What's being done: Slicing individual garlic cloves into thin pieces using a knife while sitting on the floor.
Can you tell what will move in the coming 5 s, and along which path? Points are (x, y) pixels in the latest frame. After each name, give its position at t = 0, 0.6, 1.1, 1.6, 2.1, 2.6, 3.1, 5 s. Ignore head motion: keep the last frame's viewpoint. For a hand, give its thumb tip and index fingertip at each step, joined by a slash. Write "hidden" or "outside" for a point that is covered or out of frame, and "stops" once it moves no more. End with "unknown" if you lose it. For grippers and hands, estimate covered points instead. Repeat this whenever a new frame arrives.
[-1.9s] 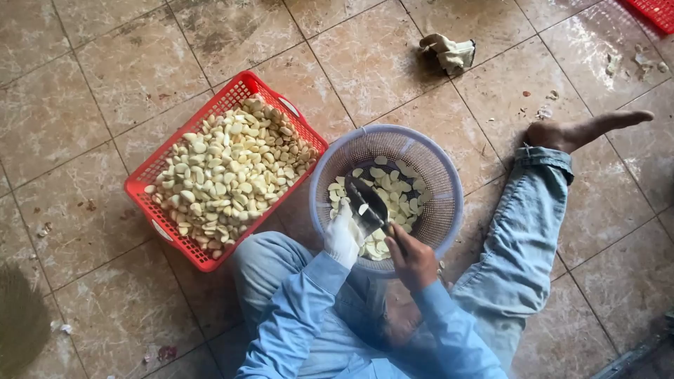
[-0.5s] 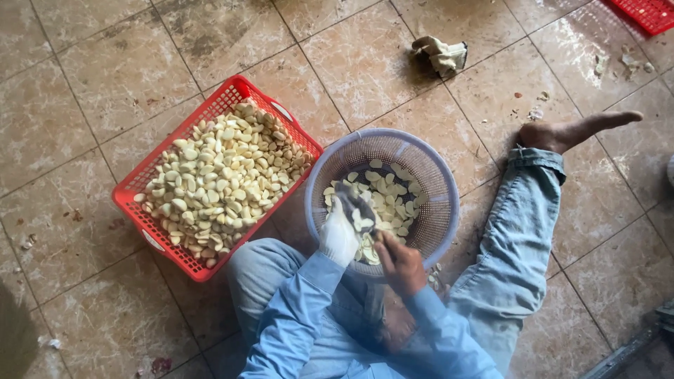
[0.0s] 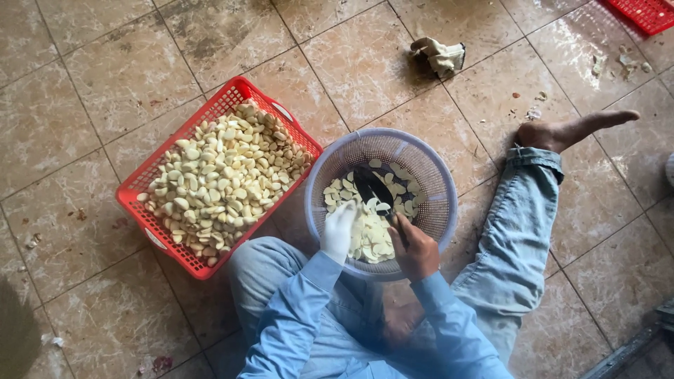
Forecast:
dark-bladed slicing knife with wooden handle: (378, 194) (385, 198) (390, 199) (344, 216) (351, 222) (354, 209) (361, 205) (372, 192)
left hand: (357, 207)/(358, 201) (292, 196)/(289, 196) (222, 142)/(216, 147) (319, 205)/(331, 195) (315, 196)/(348, 191) (333, 204)/(340, 200) (328, 195)/(344, 194) (336, 184)/(358, 181)
right hand: (392, 229)/(398, 213) (403, 233)/(409, 216) (404, 237)/(412, 219) (364, 258)/(368, 233) (373, 257)/(375, 237) (370, 245)/(374, 229) (376, 239)/(380, 226) (386, 227)/(388, 217)

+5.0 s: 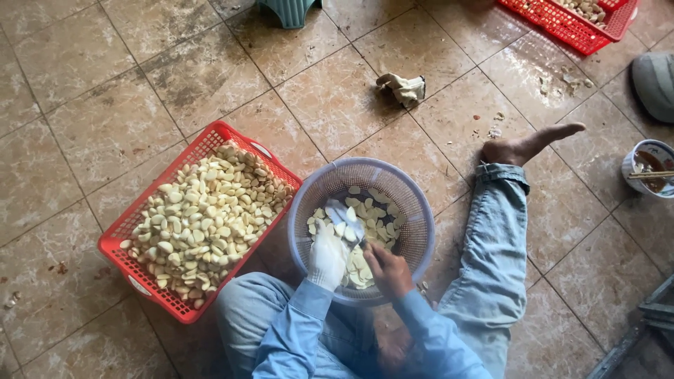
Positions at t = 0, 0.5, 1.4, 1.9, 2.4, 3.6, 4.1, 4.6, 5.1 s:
dark-bladed slicing knife with wooden handle: (349, 223) (344, 234) (377, 231) (374, 222) (374, 220) (357, 238) (358, 243) (351, 249) (339, 238)
left hand: (314, 219)/(335, 214) (315, 215)/(334, 212) (376, 249)/(376, 220) (237, 213)/(238, 211) (206, 200)/(205, 199) (316, 237)/(316, 231) (316, 236)/(323, 230) (311, 235)/(322, 227) (316, 224)/(325, 232)
right hand: (365, 257)/(367, 246) (366, 263)/(369, 252) (390, 262)/(392, 246) (393, 258)/(399, 240) (392, 258)/(398, 239) (373, 280)/(376, 259) (376, 286)/(378, 265) (370, 292)/(373, 269) (356, 271)/(359, 254)

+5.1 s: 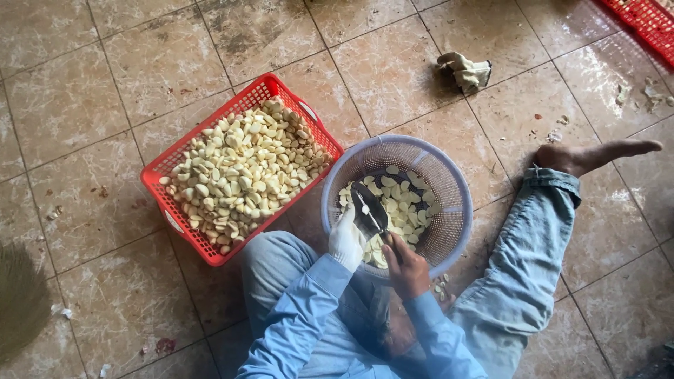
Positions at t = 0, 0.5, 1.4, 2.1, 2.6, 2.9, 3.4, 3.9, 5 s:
dark-bladed slicing knife with wooden handle: (372, 213) (377, 206) (377, 208) (377, 211) (379, 211) (393, 205) (402, 206) (401, 206) (371, 222)
left hand: (353, 194)/(359, 204) (368, 204)/(370, 205) (366, 218)/(368, 209) (348, 189)/(367, 195) (346, 195)/(371, 198) (349, 199)/(375, 197) (391, 247)/(394, 229) (251, 181)/(238, 177) (353, 198)/(358, 201)
right hand: (383, 248)/(389, 233) (382, 241)/(388, 232) (385, 243)/(391, 233) (386, 244)/(394, 233) (389, 243)/(395, 232) (401, 238)/(409, 224) (412, 245)/(421, 228) (416, 244)/(423, 227) (388, 257)/(394, 242)

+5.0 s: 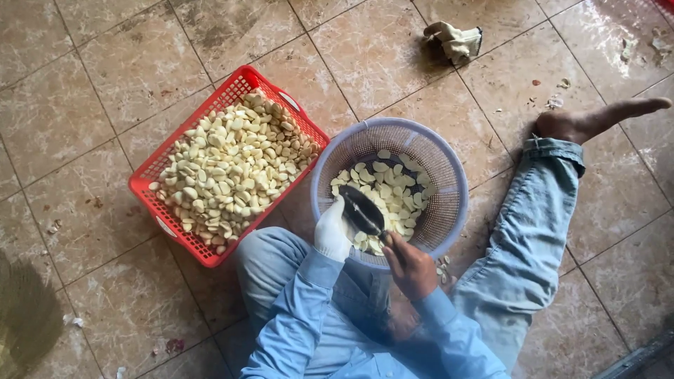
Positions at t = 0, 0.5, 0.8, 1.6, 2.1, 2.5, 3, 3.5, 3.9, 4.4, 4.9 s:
dark-bladed slicing knife with wooden handle: (364, 214) (365, 208) (357, 218) (368, 198) (373, 194) (377, 190) (375, 192) (370, 203) (389, 188) (407, 188) (401, 192)
left hand: (343, 190)/(350, 193) (356, 210)/(357, 198) (322, 187)/(346, 182) (361, 211)/(356, 198) (353, 204)/(364, 195) (356, 202)/(368, 195) (356, 184)/(365, 188) (347, 186)/(364, 183) (355, 200)/(373, 192) (390, 234)/(400, 213) (222, 171)/(222, 158)
right hand: (383, 249)/(389, 232) (380, 245)/(385, 231) (375, 253)/(379, 238) (385, 232)/(387, 219) (387, 229)/(388, 225) (391, 224)/(391, 219) (391, 227)/(394, 220) (392, 238)/(390, 232) (402, 223)/(406, 211) (422, 233)/(425, 218) (416, 231)/(424, 214)

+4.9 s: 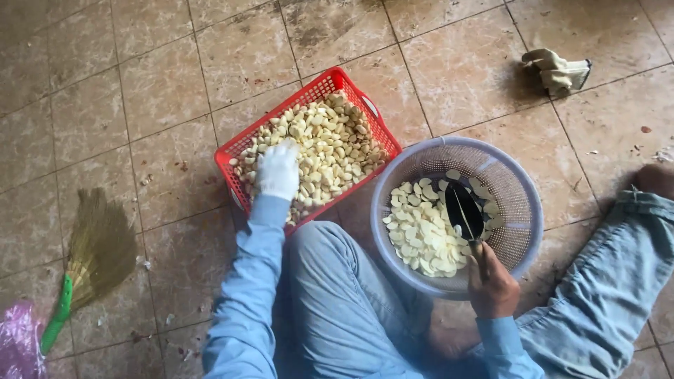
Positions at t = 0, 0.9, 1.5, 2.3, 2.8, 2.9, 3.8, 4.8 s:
dark-bladed slicing knife with wooden handle: (464, 215) (457, 212) (465, 219) (431, 221) (426, 225) (416, 234) (437, 213) (461, 217)
left hand: (296, 159)/(298, 148) (440, 260)/(442, 245) (407, 216)/(426, 214) (402, 220)/(409, 214) (392, 195)/(422, 212) (391, 190)/(422, 208) (387, 198)/(430, 206) (298, 150)/(294, 141)
right hand: (472, 258)/(485, 242) (443, 257)/(465, 236) (462, 265)/(469, 250) (442, 259)/(447, 245) (441, 261)/(444, 249) (434, 267)/(438, 254) (452, 250)/(458, 238) (473, 259)/(483, 243)

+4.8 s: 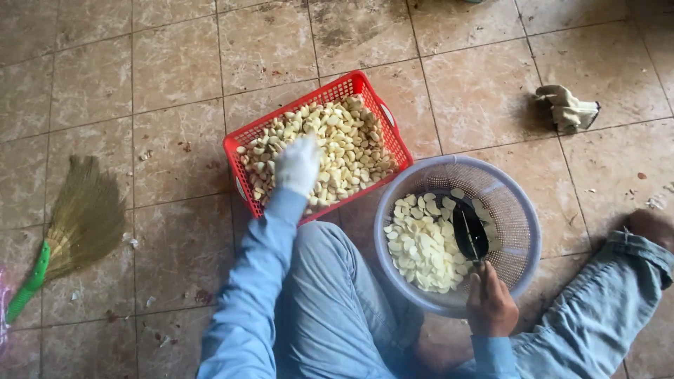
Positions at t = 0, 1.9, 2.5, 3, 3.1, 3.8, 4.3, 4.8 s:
dark-bladed slicing knife with wooden handle: (471, 234) hidden (477, 208) (456, 199) (459, 202) (434, 221) (446, 221) (447, 219)
left hand: (320, 145)/(317, 137) (413, 234)/(412, 220) (453, 262)/(464, 247) (435, 239)/(444, 232) (431, 227)/(442, 221) (418, 210)/(422, 223) (417, 204)/(434, 212) (434, 189)/(432, 211)
right hand: (478, 276)/(490, 262) outside (454, 255)/(466, 239) (453, 249)/(464, 235) (459, 247)/(470, 235) (441, 254)/(449, 245) (453, 253)/(459, 246) (457, 251)/(463, 245)

